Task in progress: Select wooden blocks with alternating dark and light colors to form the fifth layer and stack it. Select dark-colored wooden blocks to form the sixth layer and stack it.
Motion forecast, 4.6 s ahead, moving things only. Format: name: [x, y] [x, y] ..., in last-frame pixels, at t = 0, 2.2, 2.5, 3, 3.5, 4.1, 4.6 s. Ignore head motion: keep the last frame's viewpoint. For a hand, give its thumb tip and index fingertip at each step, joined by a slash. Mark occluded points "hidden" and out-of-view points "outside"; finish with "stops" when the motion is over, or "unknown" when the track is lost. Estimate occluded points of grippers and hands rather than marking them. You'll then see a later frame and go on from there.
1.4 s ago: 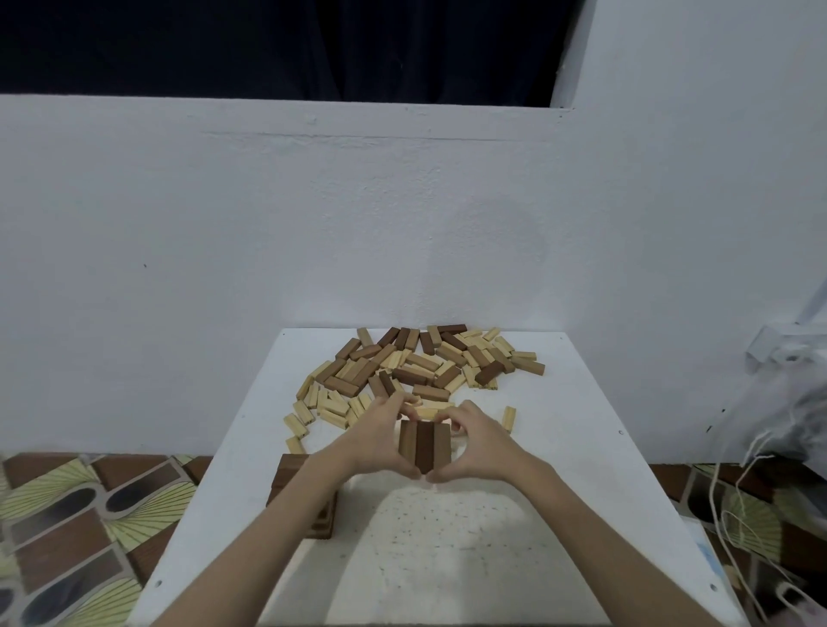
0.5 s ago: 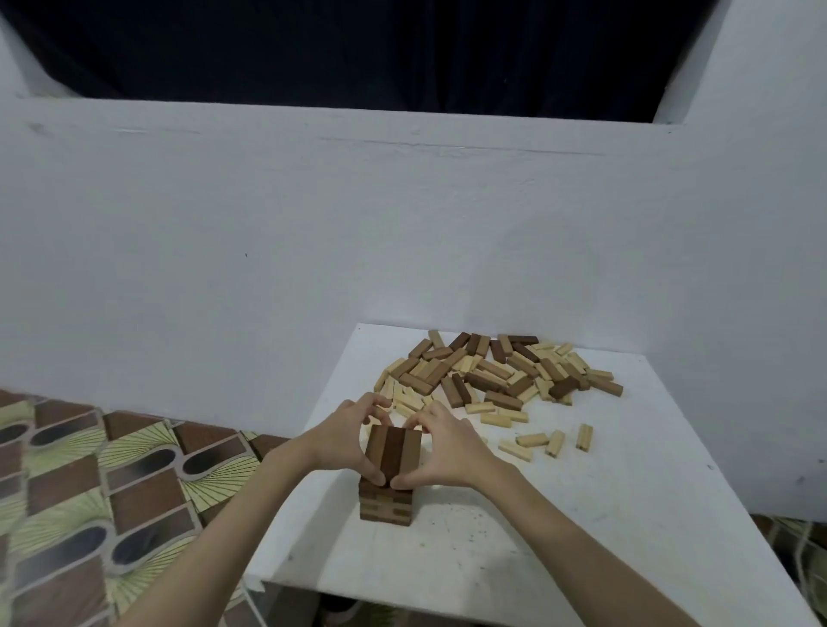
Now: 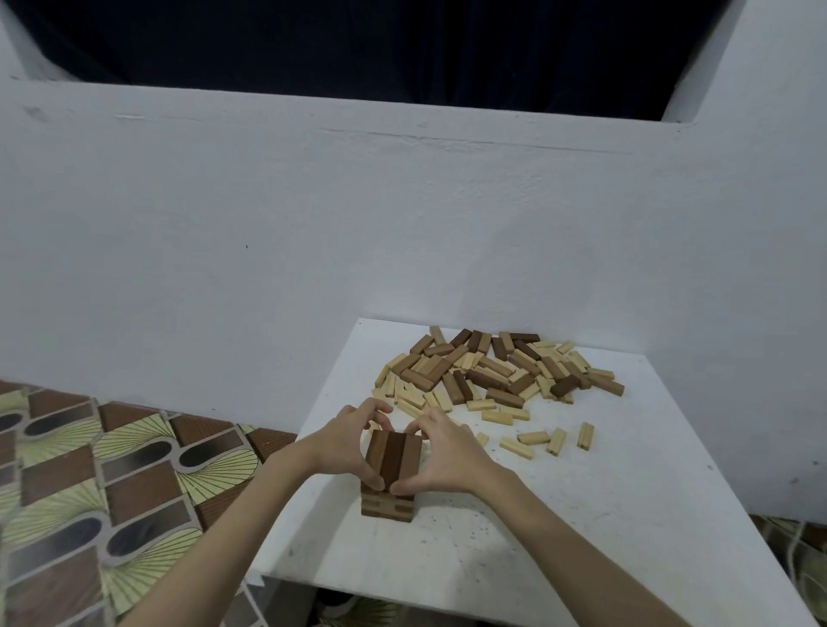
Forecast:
left hand: [387, 485]/[394, 411] [383, 391]/[363, 408] [381, 498]/[390, 397] [387, 495]/[394, 396] [382, 498]/[391, 398] stops
right hand: [388, 486]/[404, 430] [406, 402]/[420, 401] [396, 497]/[417, 385] [398, 502]/[397, 389] [379, 501]/[393, 384] [387, 501]/[398, 380] [391, 497]/[402, 380]

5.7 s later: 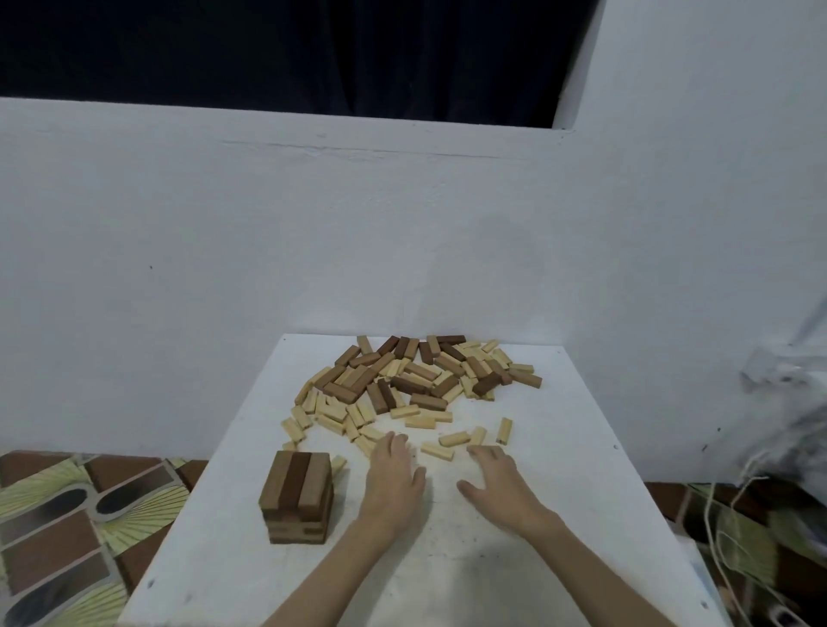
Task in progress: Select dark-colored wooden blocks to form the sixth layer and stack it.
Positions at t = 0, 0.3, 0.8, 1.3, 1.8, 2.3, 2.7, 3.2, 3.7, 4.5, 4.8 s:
dark brown wooden block: [386, 394] [386, 394] [386, 394] [386, 394] [386, 394] [400, 398] [398, 397] [392, 409] [394, 407] [415, 428] [386, 400]
medium brown wooden block: [376, 398] [376, 398] [376, 398] [376, 398] [376, 398] [390, 402] [392, 405] [382, 413] [388, 415] [398, 418] [398, 415]
bunch of small pale wooden blocks: [433, 433] [436, 429] [444, 428] [422, 425] [466, 428] [491, 426] [501, 425] [514, 424] [520, 431] stops
left hand: [420, 458]/[405, 430] [404, 440]/[357, 430] [440, 433]/[412, 407] [377, 415]/[364, 402] [461, 440]/[444, 429] [387, 409]/[399, 390] [392, 410]/[404, 392] [394, 425]/[373, 405] [392, 401]/[391, 390] [410, 430]/[405, 420] [385, 403]/[385, 399]
right hand: [457, 477]/[467, 444] [475, 450]/[499, 418] [489, 437]/[501, 410] [434, 436]/[416, 418] [507, 423]/[500, 427] [406, 446]/[397, 433] [461, 438]/[446, 434] [454, 437]/[446, 422] [434, 456]/[422, 439] [438, 412]/[424, 393] [430, 397]/[426, 377]

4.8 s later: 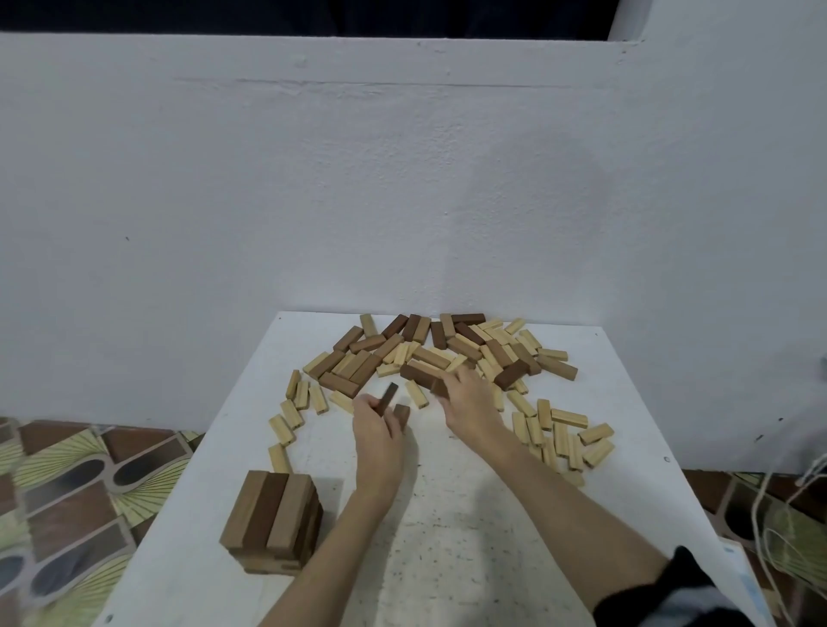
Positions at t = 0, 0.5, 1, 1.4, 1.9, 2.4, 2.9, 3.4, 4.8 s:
dark brown wooden block: [386, 398] [400, 412] [423, 471] [437, 512] [438, 512] [438, 509] [442, 517] [455, 519] [448, 508]
medium brown wooden block: [401, 416] [417, 424] [439, 487] [441, 508] [444, 531] [434, 528] [432, 536] [446, 538] [449, 526]
medium brown wooden block: [441, 389] [451, 440] [465, 514] [441, 554] [448, 572] [456, 591] [442, 581] [454, 580] [449, 561]
left hand: [383, 405]/[384, 400] [416, 433]/[399, 417] [450, 467]/[430, 468] [428, 491]/[430, 486] [433, 538]/[434, 483] [412, 527]/[427, 484] [437, 547]/[440, 485] [447, 536]/[445, 511] [434, 552]/[419, 490]
right hand: [440, 393]/[436, 369] [465, 420]/[469, 430] [470, 461]/[477, 481] [454, 511]/[468, 510] [474, 481]/[480, 498] [454, 567]/[450, 539] [436, 549]/[444, 529] [461, 536]/[463, 527] [472, 554]/[481, 494]

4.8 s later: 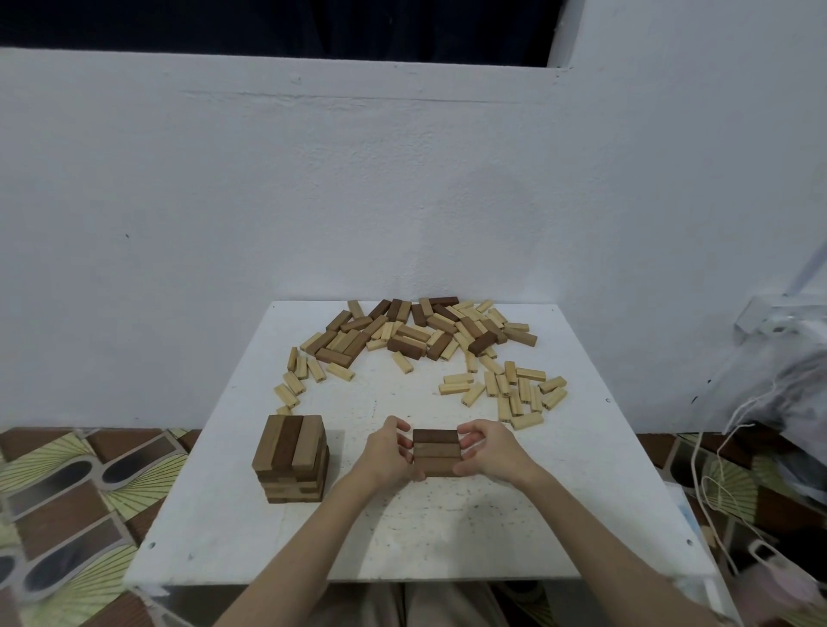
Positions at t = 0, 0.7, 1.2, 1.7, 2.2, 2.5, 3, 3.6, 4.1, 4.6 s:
dark brown wooden block: [435, 436] [436, 435] [437, 436] [437, 435] [437, 436] [437, 435] [441, 436] [441, 437] [442, 442] [443, 419]
medium brown wooden block: [438, 467] [439, 466] [438, 466] [438, 466] [438, 466] [438, 465] [442, 465] [443, 466] [443, 473] [444, 450]
left hand: [425, 476]/[410, 433] [423, 473]/[409, 432] [426, 477]/[410, 432] [429, 479]/[422, 411] [429, 475]/[416, 411] [432, 476]/[423, 409] [428, 479]/[431, 412] [431, 478]/[433, 408] [432, 485]/[434, 412] [432, 464]/[432, 387]
right hand: [455, 477]/[461, 435] [459, 469]/[464, 434] [458, 472]/[463, 433] [451, 478]/[449, 406] [450, 476]/[451, 405] [449, 480]/[449, 403] [447, 481]/[440, 405] [448, 479]/[439, 404] [450, 486]/[441, 410] [452, 461]/[442, 385]

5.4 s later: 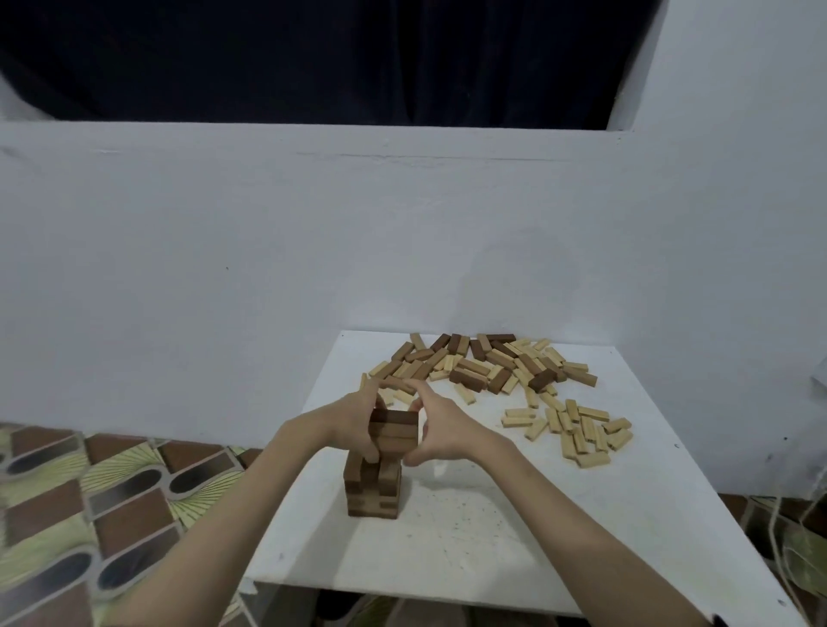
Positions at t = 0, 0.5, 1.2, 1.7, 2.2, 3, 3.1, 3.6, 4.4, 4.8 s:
dark brown wooden block: [394, 416] [375, 432] stops
medium brown wooden block: [394, 430] [373, 448] stops
medium brown wooden block: [394, 447] [373, 465] stops
left hand: [380, 458]/[389, 387] [361, 476]/[370, 398] [358, 499]/[367, 400] [363, 493]/[368, 403] [368, 489]/[373, 406] [323, 406]/[354, 412] [324, 406]/[356, 414] [332, 408]/[367, 414] [353, 521]/[346, 451] [330, 472]/[342, 440]
right hand: [401, 460]/[398, 380] [379, 478]/[380, 394] [370, 493]/[380, 389] [366, 487]/[378, 391] [363, 489]/[376, 393] [420, 425]/[399, 425] [414, 422]/[385, 426] [395, 420]/[386, 428] [392, 511]/[415, 439] [406, 481]/[408, 434]

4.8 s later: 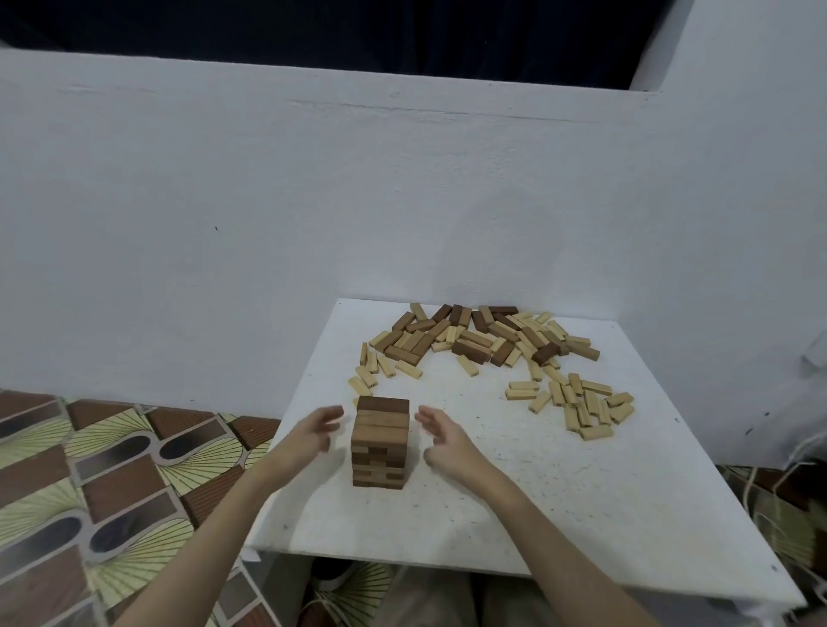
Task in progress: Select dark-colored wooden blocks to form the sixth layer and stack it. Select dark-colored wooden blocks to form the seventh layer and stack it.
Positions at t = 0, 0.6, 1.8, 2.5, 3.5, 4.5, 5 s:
bunch of small pale wooden blocks: [371, 367] [371, 367] [371, 367] [374, 363] [370, 365] [378, 345] hidden
medium brown wooden block: [402, 354] [402, 354] [402, 354] [402, 354] hidden [439, 386] [462, 401]
medium brown wooden block: [423, 344] [423, 344] [423, 344] [423, 344] [415, 335] [415, 365] [430, 380]
left hand: [334, 443]/[345, 410] [342, 396]/[358, 388] [355, 369]/[368, 365] [386, 381]/[368, 340] [374, 369]/[377, 354] [408, 349]/[419, 338] [415, 334]/[408, 336]
right hand: [414, 452]/[415, 405] [417, 405]/[380, 414] [480, 410]/[471, 403] [421, 386]/[404, 364] [404, 350]/[398, 341] [436, 362]/[434, 355] [432, 351]/[432, 357]

